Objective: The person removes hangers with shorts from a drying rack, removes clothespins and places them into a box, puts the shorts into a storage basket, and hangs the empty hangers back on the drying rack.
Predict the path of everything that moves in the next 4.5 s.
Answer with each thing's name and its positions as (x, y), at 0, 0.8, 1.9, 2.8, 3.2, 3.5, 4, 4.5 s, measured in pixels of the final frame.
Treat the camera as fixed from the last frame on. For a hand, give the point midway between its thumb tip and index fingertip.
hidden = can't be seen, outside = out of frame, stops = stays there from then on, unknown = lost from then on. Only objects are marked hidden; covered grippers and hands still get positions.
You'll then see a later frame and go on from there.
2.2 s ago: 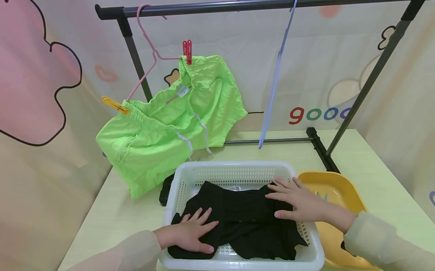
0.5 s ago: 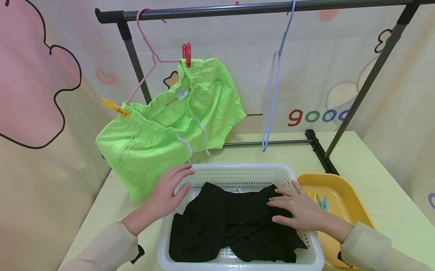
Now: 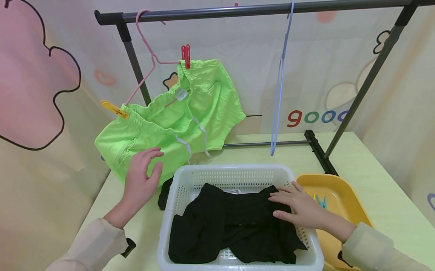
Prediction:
left hand: (168, 158) (142, 141) (124, 122) (135, 127) (137, 130) (139, 130) (138, 129) (132, 123)

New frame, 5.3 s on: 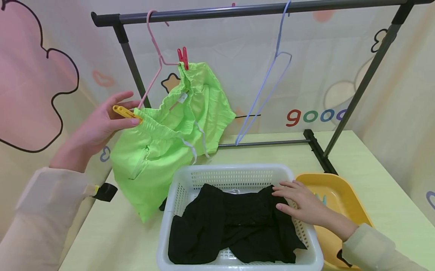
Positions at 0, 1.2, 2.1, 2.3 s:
left hand: (144, 109) (152, 101) (159, 105) (159, 105)

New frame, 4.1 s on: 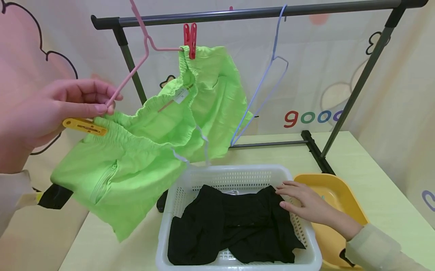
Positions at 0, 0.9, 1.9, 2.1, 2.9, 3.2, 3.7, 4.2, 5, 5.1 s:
neon green shorts: (161, 140) (184, 156) (204, 185) (205, 190) (214, 197) (217, 199) (216, 201) (217, 203) (220, 206) (220, 206)
pink hanger: (147, 39) (196, 69) (218, 114) (220, 122) (235, 144) (236, 145) (230, 149) (229, 154) stops
red clothespin: (191, 40) (245, 72) (266, 120) (266, 126) (273, 147) (274, 151) (268, 156) (268, 164) (266, 170) (266, 171)
left hand: (123, 107) (146, 128) (165, 156) (170, 160) (188, 168) (191, 170) (190, 171) (191, 174) (195, 171) (196, 170)
right hand: (276, 194) (282, 190) (300, 190) (301, 184) (302, 168) (299, 164) (293, 163) (289, 171) (290, 185) (290, 185)

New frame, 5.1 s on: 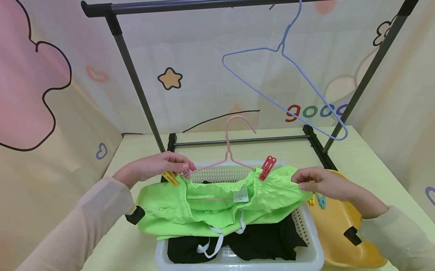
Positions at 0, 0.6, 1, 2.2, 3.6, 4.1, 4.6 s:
red clothespin: (268, 168) (268, 171) (268, 171) (268, 171) (271, 177) stops
left hand: (196, 167) (176, 163) (172, 173) (169, 186) (171, 183) stops
right hand: (292, 183) (293, 185) (294, 185) (292, 184) (274, 168) stops

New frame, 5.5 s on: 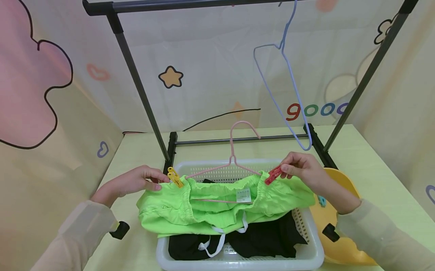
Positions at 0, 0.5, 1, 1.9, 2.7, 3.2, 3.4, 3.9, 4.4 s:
red clothespin: (275, 175) (274, 174) (276, 172) (282, 170) (286, 168) (287, 168) (286, 168) (302, 161) (312, 164)
right hand: (279, 166) (279, 165) (281, 165) (287, 163) (291, 162) (292, 161) (293, 160) (309, 156) (316, 158)

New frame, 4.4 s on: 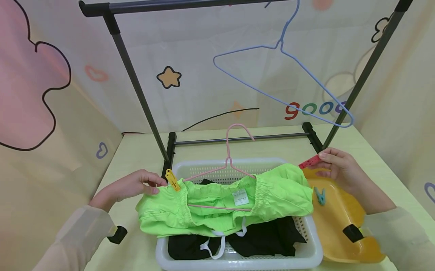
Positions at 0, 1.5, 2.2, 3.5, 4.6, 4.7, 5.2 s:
red clothespin: (311, 162) (320, 188) (320, 204) (317, 220) stops
right hand: (315, 156) (313, 177) (311, 192) (308, 206) (310, 202) (310, 200) (310, 190)

